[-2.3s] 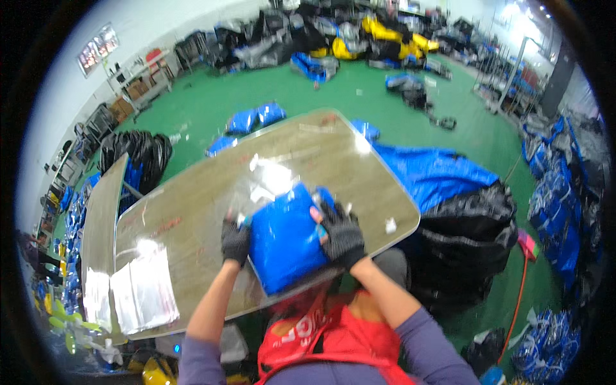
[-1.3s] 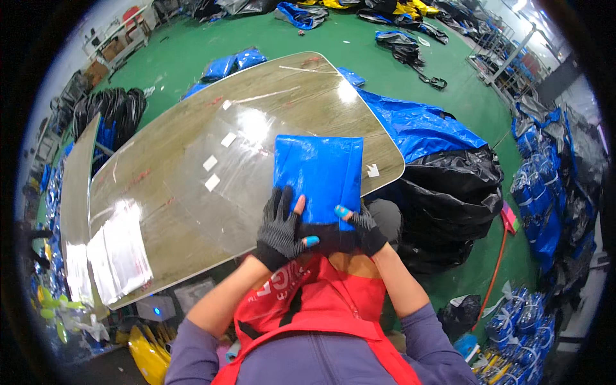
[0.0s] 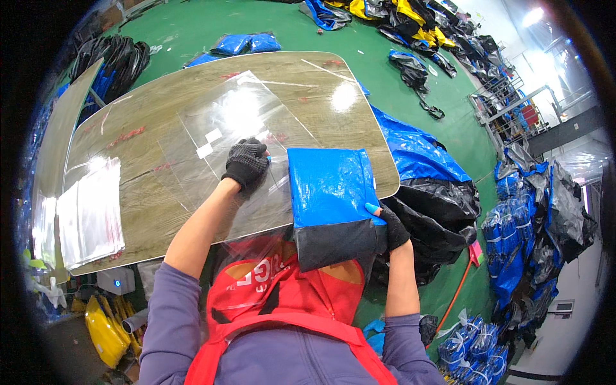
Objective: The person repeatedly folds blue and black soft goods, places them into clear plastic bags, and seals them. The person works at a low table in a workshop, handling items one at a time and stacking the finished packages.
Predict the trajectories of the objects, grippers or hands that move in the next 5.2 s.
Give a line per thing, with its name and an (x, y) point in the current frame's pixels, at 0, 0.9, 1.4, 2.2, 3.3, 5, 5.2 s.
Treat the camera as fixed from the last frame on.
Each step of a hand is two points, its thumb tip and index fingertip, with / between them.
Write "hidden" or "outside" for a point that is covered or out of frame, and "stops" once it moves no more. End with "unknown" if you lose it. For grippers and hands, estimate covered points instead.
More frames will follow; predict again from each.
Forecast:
folded blue and black tarp bag: (334, 207) (270, 247) (248, 267) (253, 265) (247, 268) (276, 289) (257, 284)
clear plastic packaging bag: (245, 140) (256, 163) (252, 184) (232, 195) (273, 188) (281, 238) (259, 247)
left hand: (266, 159)/(263, 156) (257, 191)/(251, 188) (239, 218)/(236, 214) (232, 246)/(234, 238) (217, 220)/(215, 207) (248, 279)/(241, 249) (240, 328)/(228, 285)
right hand: (370, 207)/(359, 199) (296, 255)/(303, 226) (266, 291)/(272, 252) (253, 198)/(251, 201) (298, 250)/(298, 246) (306, 297)/(305, 271) (294, 322)/(298, 281)

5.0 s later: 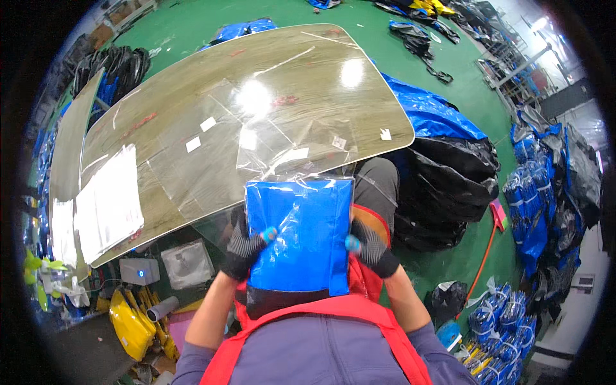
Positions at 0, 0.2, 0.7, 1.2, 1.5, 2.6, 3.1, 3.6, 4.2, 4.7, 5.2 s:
folded blue and black tarp bag: (298, 245) (279, 243) (283, 236) (301, 240) (302, 234) (301, 236) (282, 243) (299, 229) (301, 228) (292, 231) (284, 228)
clear plastic packaging bag: (298, 183) (276, 196) (280, 180) (304, 188) (298, 198) (298, 215) (280, 235) (291, 218) (296, 248) (290, 248) (283, 240)
left hand: (269, 236)/(261, 211) (263, 292)/(250, 250) (252, 233)/(248, 206) (275, 264)/(272, 230) (260, 239)/(261, 214) (255, 242)/(251, 242) (244, 225)/(253, 213) (258, 240)/(261, 221) (287, 225)/(278, 186) (266, 201)/(265, 189) (242, 185)/(242, 185)
right hand: (331, 249)/(328, 225) (320, 278)/(322, 238) (330, 272)/(322, 239) (320, 261)/(312, 238) (322, 244)/(316, 226) (331, 238)/(326, 223) (319, 256)/(315, 233) (358, 202)/(334, 190) (321, 236)/(322, 162) (316, 207)/(310, 158) (322, 190)/(318, 179)

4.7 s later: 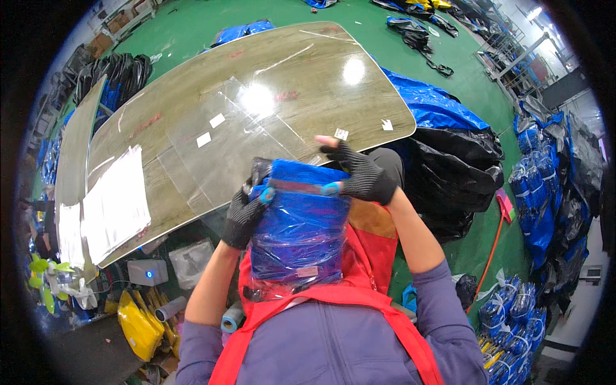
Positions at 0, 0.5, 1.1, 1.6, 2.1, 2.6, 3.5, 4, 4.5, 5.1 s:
folded blue and black tarp bag: (298, 221) (290, 219) (294, 220) (305, 230) (300, 223) (316, 189) (305, 219) (297, 207) (298, 208) (296, 204)
clear plastic packaging bag: (296, 238) (289, 230) (294, 228) (305, 227) (297, 208) (317, 173) (302, 202) (297, 195) (296, 193) (293, 190)
left hand: (271, 192)/(270, 181) (247, 177)/(248, 178) (251, 153)/(256, 158) (258, 170)/(258, 173) (278, 96)/(279, 99) (279, 145)/(283, 116) (229, 152)/(234, 148) (208, 123)/(217, 120) (227, 127)/(243, 128) (249, 126)/(259, 126)
right hand: (321, 195)/(314, 149) (327, 179)/(322, 169) (338, 164)/(337, 164) (344, 150)/(344, 156) (306, 119)/(304, 122) (333, 82)/(320, 79) (329, 171)/(325, 164) (348, 126)/(343, 133) (348, 110)/(351, 104) (263, 128)/(267, 119)

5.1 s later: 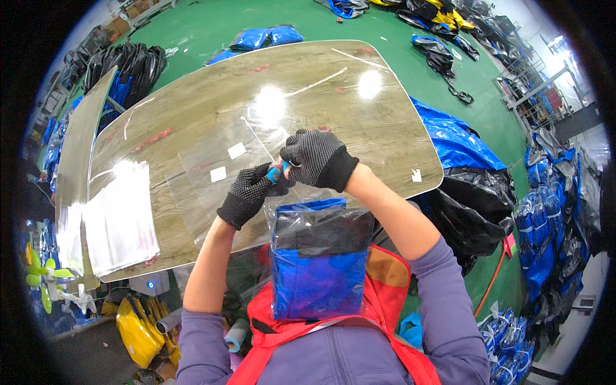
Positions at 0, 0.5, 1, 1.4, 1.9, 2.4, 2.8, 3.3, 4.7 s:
folded blue and black tarp bag: (320, 260) (312, 260) (296, 264) (299, 272) (321, 231) (317, 264) (322, 259) (330, 242) (326, 35)
clear plastic packaging bag: (318, 245) (311, 245) (297, 261) (299, 270) (322, 227) (318, 260) (322, 254) (328, 237) (326, 35)
spare clear bags with white labels: (221, 175) (221, 175) (221, 175) (221, 175) (221, 175) (221, 175) (221, 175) (233, 175) (224, 125)
thin adhesive backing strip: (287, 169) (474, 119) (398, 147) stops
left hand: (276, 171)/(285, 167) (260, 157)/(271, 163) (248, 228)/(260, 228) (310, 240)/(306, 203) (331, 168)/(317, 133) (336, 162)/(317, 136) (331, 152)/(311, 137) (222, 153)/(206, 140) (188, 134)/(182, 132)
right hand: (290, 174)/(295, 162) (446, 112)/(444, 113) (386, 235)/(373, 226) (326, 225)/(327, 207) (317, 103)/(319, 98) (295, 141)/(300, 139) (301, 138)/(304, 140) (321, 197)/(317, 179) (347, 132)/(354, 121)

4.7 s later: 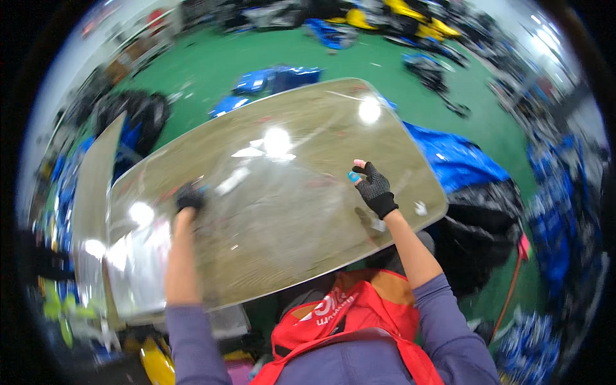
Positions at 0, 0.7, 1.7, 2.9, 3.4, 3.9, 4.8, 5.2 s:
spare clear bags with white labels: (236, 178) (178, 220) (173, 219) stops
large blue and black tarp bag with handles: (462, 168) (479, 159) (337, 237) (310, 222) (319, 242) (303, 228) (310, 222) (321, 259)
left hand: (202, 186)/(195, 183) (135, 244)/(126, 237) (229, 228)/(229, 221) (401, 321)/(405, 309) (293, 201)/(294, 179) (154, 187)/(168, 182) (343, 197)/(345, 168) (207, 235)/(199, 219)
right hand: (351, 176)/(356, 163) (493, 172)/(492, 173) (439, 186)/(443, 181) (359, 92)/(366, 77) (409, 178)/(407, 159) (362, 192)/(372, 158) (345, 108)/(346, 100) (386, 215)/(364, 216)

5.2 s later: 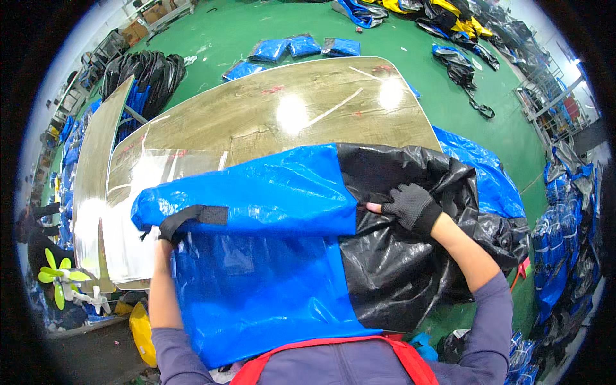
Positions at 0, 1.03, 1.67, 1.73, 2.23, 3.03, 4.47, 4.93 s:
large blue and black tarp bag with handles: (318, 245) (305, 243) (334, 206) (327, 203) (299, 216) (303, 213) (282, 222) (296, 220)
left hand: (201, 207)/(196, 189) (194, 186)/(181, 172) (384, 218)/(402, 200) (381, 214)/(398, 197) (166, 284)/(166, 270) (193, 248)/(176, 224) (224, 279)/(208, 264) (190, 236)/(186, 236)
right hand: (394, 209)/(370, 207) (383, 194)/(382, 163) (435, 232)/(434, 224) (419, 202)/(420, 193) (394, 184)/(407, 178) (390, 192)/(398, 177) (394, 183)/(387, 170) (390, 183)/(383, 172)

